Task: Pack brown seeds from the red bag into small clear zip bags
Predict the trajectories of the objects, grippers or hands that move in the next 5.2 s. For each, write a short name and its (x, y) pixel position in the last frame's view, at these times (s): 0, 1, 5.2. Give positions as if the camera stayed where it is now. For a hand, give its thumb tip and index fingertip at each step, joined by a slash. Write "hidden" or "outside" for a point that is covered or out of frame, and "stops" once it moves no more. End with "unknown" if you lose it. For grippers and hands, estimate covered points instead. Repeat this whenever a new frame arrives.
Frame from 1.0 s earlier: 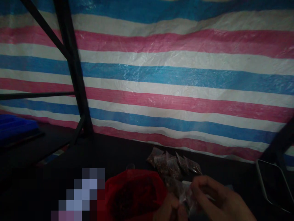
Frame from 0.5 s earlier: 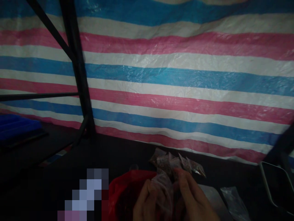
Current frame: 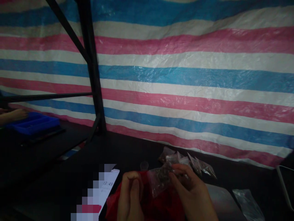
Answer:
small clear zip bag: (161, 179) (162, 183) (252, 193)
small clear zip bag: (207, 169) (207, 169) (195, 185)
left hand: (138, 174)/(142, 185) (139, 173)/(141, 173) unknown
right hand: (167, 171)/(168, 168) (174, 178)/(161, 178) (187, 196)/(192, 180)

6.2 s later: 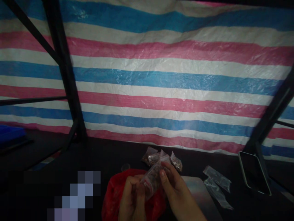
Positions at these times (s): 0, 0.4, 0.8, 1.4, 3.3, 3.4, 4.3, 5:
small clear zip bag: (154, 176) (141, 179) (138, 181) (135, 183) (215, 178) stops
small clear zip bag: (176, 162) (176, 162) (176, 162) (176, 162) (156, 180) (155, 180) (152, 183) (148, 178)
right hand: (158, 171)/(157, 164) (148, 176)/(148, 164) (143, 183)/(138, 169) (142, 177)/(136, 178) (165, 180)/(159, 187) (163, 182)/(158, 189) (162, 187)/(158, 192) (154, 164)/(153, 163)

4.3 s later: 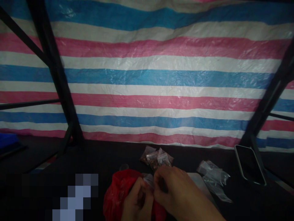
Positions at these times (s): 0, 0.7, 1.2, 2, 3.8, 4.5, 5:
small clear zip bag: (148, 181) (146, 176) (139, 177) (139, 180) (208, 170) (211, 171) (211, 171)
small clear zip bag: hidden hidden hidden hidden (167, 166) (153, 174) (155, 177)
right hand: (160, 185)/(156, 189) (151, 162)/(151, 161) (144, 174)/(141, 162) (143, 178)/(139, 166) (207, 168)/(201, 167) (160, 179)/(150, 177) (157, 189)/(153, 189)

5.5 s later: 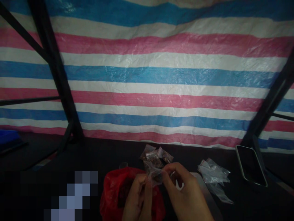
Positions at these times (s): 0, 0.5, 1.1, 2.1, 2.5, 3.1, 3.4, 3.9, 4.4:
small clear zip bag: (156, 175) (139, 178) (137, 179) (134, 183) (138, 183) (216, 179) (216, 183) (173, 166) (126, 187)
right hand: (162, 172)/(161, 173) (152, 167)/(153, 159) (145, 177)/(144, 161) (147, 176)/(142, 165) (151, 172)/(146, 162) (218, 166)/(217, 161) (217, 168)/(214, 166) (185, 153)/(183, 152) (142, 172)/(136, 174)

